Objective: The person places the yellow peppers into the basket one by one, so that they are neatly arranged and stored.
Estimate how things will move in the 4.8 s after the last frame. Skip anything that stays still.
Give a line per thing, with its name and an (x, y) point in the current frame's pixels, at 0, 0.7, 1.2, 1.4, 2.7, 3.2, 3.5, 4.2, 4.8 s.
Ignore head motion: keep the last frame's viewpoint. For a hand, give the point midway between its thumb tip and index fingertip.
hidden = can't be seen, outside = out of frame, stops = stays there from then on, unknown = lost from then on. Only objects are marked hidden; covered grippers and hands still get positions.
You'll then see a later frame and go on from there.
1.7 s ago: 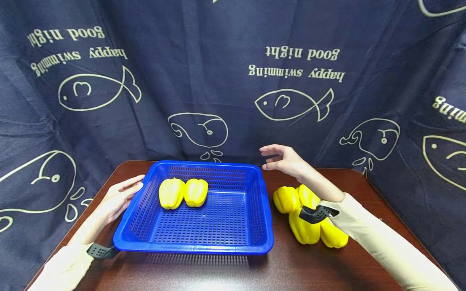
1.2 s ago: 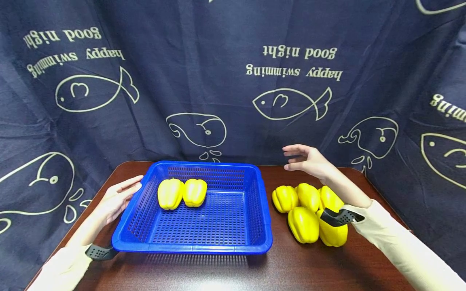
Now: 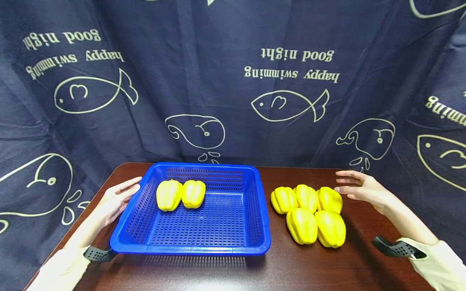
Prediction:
yellow bell pepper: (331, 229) (331, 229) (331, 229) (331, 229) (335, 233) (334, 232) (334, 228) (325, 209) (304, 194)
right hand: (337, 183) (346, 206) (343, 217) (343, 220) (337, 226) (339, 225) (340, 219) (330, 201) (309, 183)

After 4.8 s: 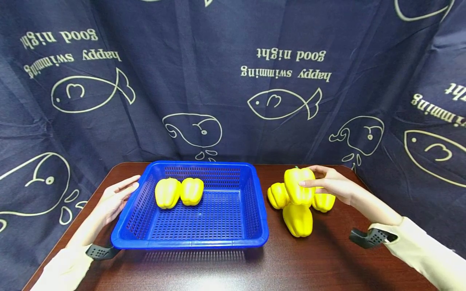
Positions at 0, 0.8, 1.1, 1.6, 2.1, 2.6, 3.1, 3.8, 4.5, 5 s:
yellow bell pepper: (300, 187) (265, 180) (255, 177) (233, 177) (220, 180) (216, 185) (215, 189) (215, 192) stops
right hand: (303, 178) (268, 171) (258, 168) (237, 168) (224, 171) (219, 178) (218, 183) (218, 185) stops

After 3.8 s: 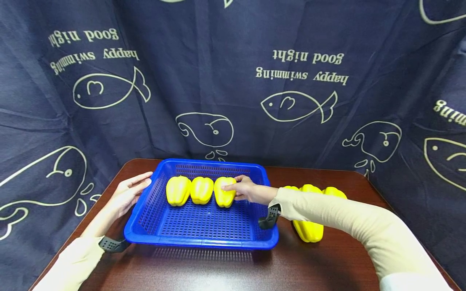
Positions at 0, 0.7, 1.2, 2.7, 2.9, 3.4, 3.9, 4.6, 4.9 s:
yellow bell pepper: (335, 192) (335, 192) (335, 192) (335, 192) (335, 192) (335, 192) (335, 192) (335, 192) (349, 190)
right hand: (228, 185) (229, 187) (231, 186) (287, 159) (298, 161) (324, 171) (345, 182) (343, 196) (342, 198)

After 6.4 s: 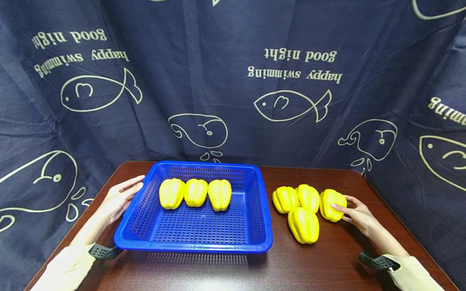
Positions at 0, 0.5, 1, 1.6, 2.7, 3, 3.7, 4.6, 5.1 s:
yellow bell pepper: (333, 205) (336, 205) (335, 196) (331, 187) (287, 172) (268, 172) (225, 181) (196, 195) (185, 203)
right hand: (336, 203) (341, 201) (342, 192) (336, 183) (293, 166) (275, 166) (232, 174) (202, 187) (190, 196)

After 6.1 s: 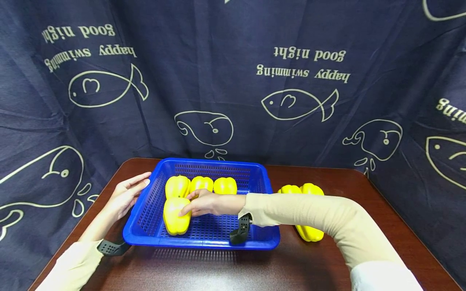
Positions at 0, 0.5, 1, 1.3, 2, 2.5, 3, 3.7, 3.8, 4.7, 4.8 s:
yellow bell pepper: (177, 216) (175, 219) (172, 221) stops
right hand: (183, 209) (179, 214) (178, 218) (177, 218) (181, 209) (186, 195) (199, 185) (228, 167) (233, 166) (286, 172) (291, 174)

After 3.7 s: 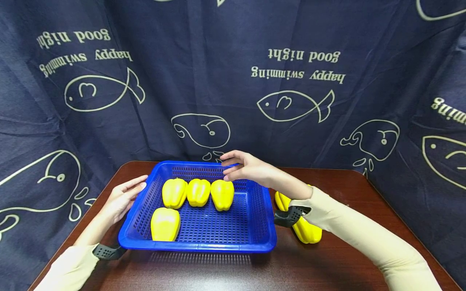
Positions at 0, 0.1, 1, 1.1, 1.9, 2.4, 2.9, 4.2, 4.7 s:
right hand: (223, 169) (228, 168) (282, 173) (287, 175) (318, 197) (321, 212) (319, 216) (312, 222) (311, 221)

